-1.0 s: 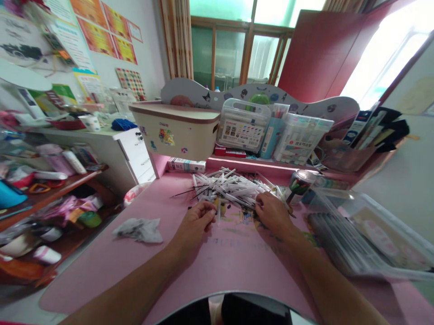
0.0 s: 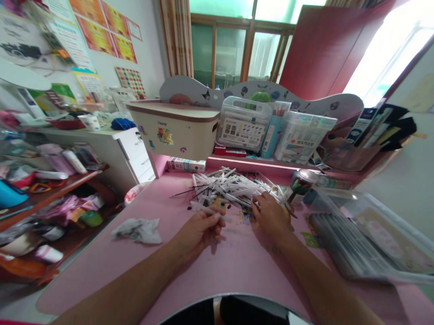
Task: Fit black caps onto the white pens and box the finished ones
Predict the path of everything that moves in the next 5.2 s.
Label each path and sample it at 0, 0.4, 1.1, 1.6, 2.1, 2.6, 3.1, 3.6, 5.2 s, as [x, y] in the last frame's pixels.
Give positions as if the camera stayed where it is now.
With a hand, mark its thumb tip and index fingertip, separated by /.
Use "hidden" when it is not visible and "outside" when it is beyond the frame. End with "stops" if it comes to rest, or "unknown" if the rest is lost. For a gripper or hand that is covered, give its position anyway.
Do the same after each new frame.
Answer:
white pen: [209, 211] [208, 210] [201, 205] [199, 202] [212, 209] [213, 210] [210, 210] stops
thin pen refill: hidden hidden [262, 206] [238, 206] [234, 203] hidden hidden hidden hidden
left hand: [222, 214]/[221, 214] [217, 208]/[219, 213] [204, 202]/[209, 204] [203, 201]/[209, 202] [210, 205]/[216, 209] [209, 203]/[214, 206] [216, 209]/[219, 208] [220, 212]/[221, 209] [223, 216]/[224, 211]
right hand: [254, 204]/[252, 204] [257, 201]/[255, 205] [265, 203]/[268, 214] [253, 208]/[255, 218] [246, 207]/[246, 212] [247, 216]/[243, 219] [237, 218]/[238, 213] [233, 217]/[236, 214] unknown

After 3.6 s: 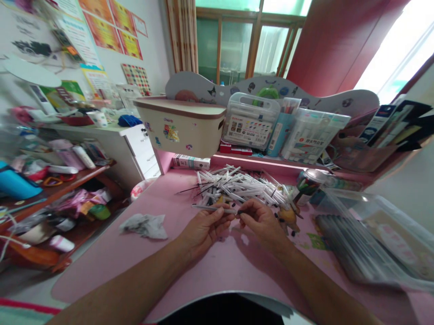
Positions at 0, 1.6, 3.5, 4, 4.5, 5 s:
left hand: [225, 210]/[226, 207] [228, 214]/[229, 210] [222, 208]/[226, 210] [225, 210]/[229, 214] [230, 216]/[231, 218] [226, 211]/[228, 216]

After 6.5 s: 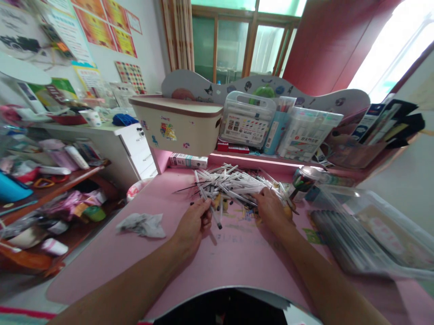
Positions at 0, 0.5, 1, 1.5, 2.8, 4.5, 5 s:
white pen: [213, 212] [220, 218] [216, 223] [215, 227] [230, 223] [401, 204] [358, 211]
small black pen cap: hidden hidden [245, 209] [245, 209] [239, 217] outside hidden
left hand: [214, 200]/[213, 207] [220, 205]/[217, 210] [215, 205]/[218, 205] [217, 201]/[217, 212] [232, 228]/[244, 229] [239, 254]/[251, 241] [236, 234]/[238, 241]
right hand: [257, 204]/[250, 199] [255, 204]/[249, 203] [246, 203]/[250, 201] [244, 205]/[248, 202] [239, 218]/[238, 218] [411, 172]/[430, 170] [354, 208]/[357, 208]

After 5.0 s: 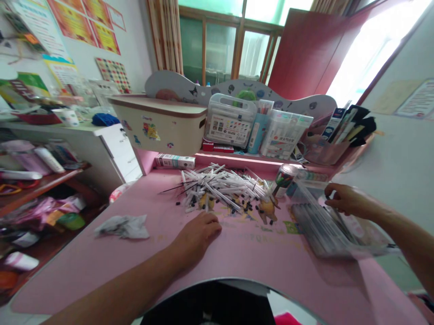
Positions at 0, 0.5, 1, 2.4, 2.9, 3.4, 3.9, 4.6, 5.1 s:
white pen: [207, 204] [207, 204] [207, 204] [204, 212] [204, 229] [218, 218] [220, 216] [210, 232] [213, 230]
thin pen refill: hidden hidden hidden [226, 203] [229, 204] [241, 192] [231, 199] hidden hidden
left hand: [221, 230]/[222, 236] [204, 215]/[209, 214] [205, 228]/[208, 230] [208, 196]/[209, 198] [217, 208]/[219, 205] [223, 217]/[225, 210] [227, 221]/[229, 213] [221, 214]/[221, 196] [224, 225]/[226, 209]
right hand: [325, 200]/[327, 199] [321, 201]/[321, 201] [269, 201]/[266, 201] [232, 206]/[229, 207] [236, 206]/[230, 204] [240, 194]/[244, 192] [230, 206]/[231, 199] [239, 212]/[234, 213] [232, 209]/[230, 206]

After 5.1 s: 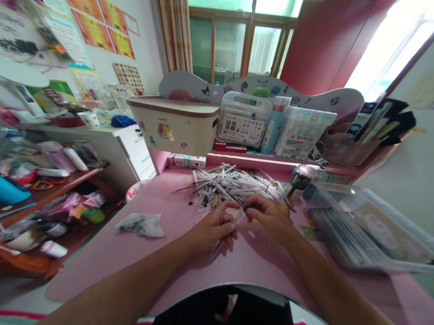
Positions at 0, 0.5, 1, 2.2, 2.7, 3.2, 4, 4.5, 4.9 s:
white pen: [227, 232] [236, 222] [238, 224] [238, 224] [239, 223] [239, 224] [259, 204] [256, 205] [232, 215]
left hand: [239, 228]/[240, 211] [240, 228]/[242, 220] [239, 233]/[243, 224] [240, 231]/[241, 225] [240, 230]/[241, 224] [240, 233]/[240, 226] [208, 198]/[211, 201] [207, 206]/[204, 212] [233, 216]/[230, 217]
right hand: [246, 211]/[244, 208] [246, 215]/[241, 211] [243, 215]/[248, 223] [244, 216]/[245, 219] [244, 215]/[246, 221] [241, 216]/[247, 224] [258, 196]/[257, 195] [254, 200]/[253, 197] [236, 220]/[231, 213]

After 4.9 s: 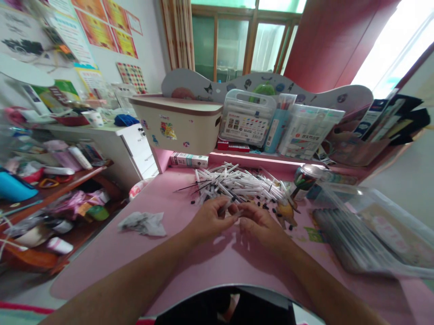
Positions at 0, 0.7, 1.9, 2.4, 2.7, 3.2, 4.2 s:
white pen: [235, 215] [217, 202] [228, 203] [228, 203] [228, 208] [355, 182] hidden
small black pen cap: hidden [206, 192] hidden hidden hidden [346, 152] hidden
left hand: [236, 216]/[233, 217] [209, 182]/[214, 193] [228, 197]/[226, 200] [229, 198]/[228, 201] [242, 214]/[238, 213] [231, 201]/[229, 197] [232, 210]/[234, 210]
right hand: [239, 220]/[234, 213] [242, 216]/[235, 208] [245, 208]/[245, 211] [244, 210]/[245, 214] [238, 220]/[236, 221] [345, 188]/[343, 151] [362, 199]/[353, 189]

